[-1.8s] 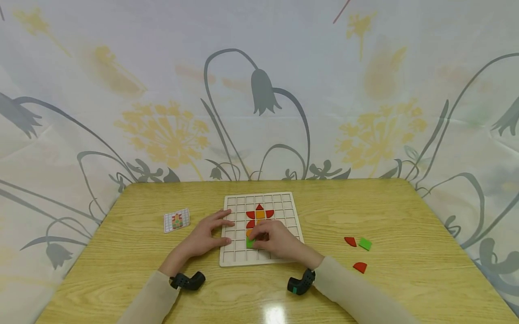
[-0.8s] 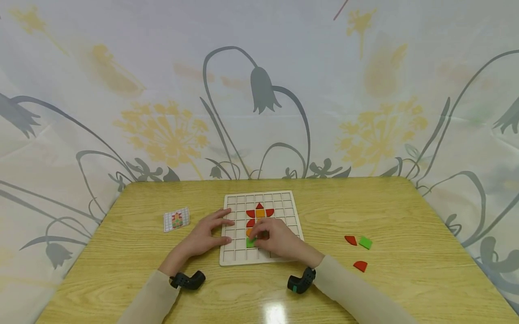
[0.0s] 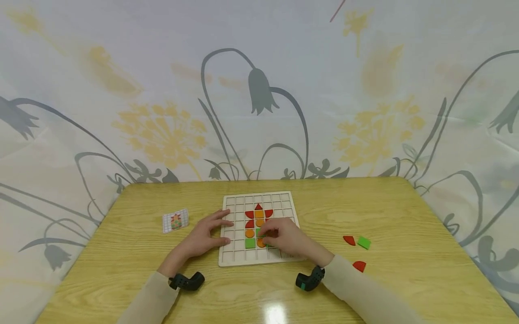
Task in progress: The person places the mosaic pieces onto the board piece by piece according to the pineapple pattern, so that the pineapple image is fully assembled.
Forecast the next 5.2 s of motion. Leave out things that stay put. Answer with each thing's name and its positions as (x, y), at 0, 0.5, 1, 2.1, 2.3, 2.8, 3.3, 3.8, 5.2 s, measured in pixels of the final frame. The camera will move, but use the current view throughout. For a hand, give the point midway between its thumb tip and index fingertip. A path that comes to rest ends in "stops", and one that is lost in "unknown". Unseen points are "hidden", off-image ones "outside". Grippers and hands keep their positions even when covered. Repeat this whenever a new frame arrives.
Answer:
green square mosaic tile: (364, 243) (364, 243) (364, 243) (363, 242) (364, 239) (362, 223) (327, 220) (281, 239) (263, 253)
right hand: (262, 238) (266, 235) (335, 220) (363, 238) (364, 236) (363, 221) (329, 219) (284, 238) (266, 255)

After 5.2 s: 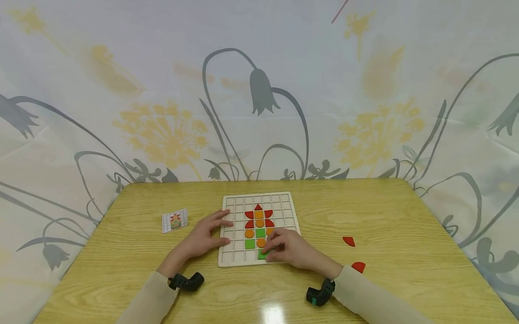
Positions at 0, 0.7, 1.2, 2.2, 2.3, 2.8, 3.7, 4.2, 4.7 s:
red quarter-circle mosaic tile: (349, 240) (349, 240) (349, 240) (348, 240) (348, 240) (347, 239) (328, 234) (291, 242) (275, 252)
right hand: (266, 255) (276, 241) (326, 225) (346, 238) (346, 239) (347, 242) (327, 235) (293, 243) (275, 250)

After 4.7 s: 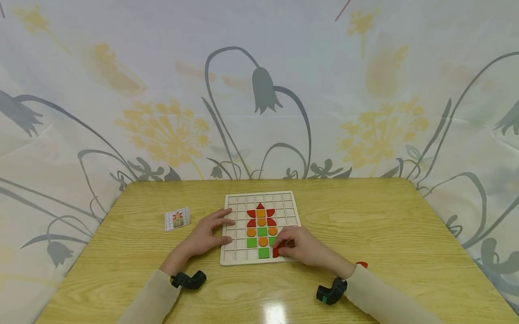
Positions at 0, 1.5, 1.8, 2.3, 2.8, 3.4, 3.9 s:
right hand: (277, 249) (286, 246) (311, 240) (349, 242) (357, 255) (359, 263) (357, 259)

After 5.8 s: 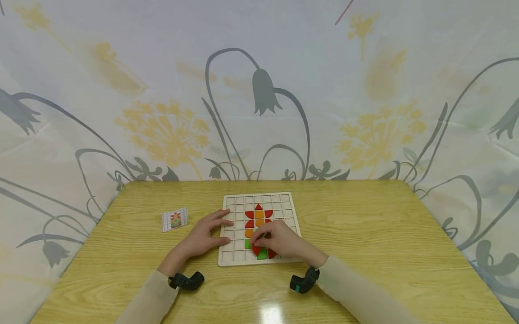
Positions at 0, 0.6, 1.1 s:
right hand: (255, 244) (248, 252) unknown

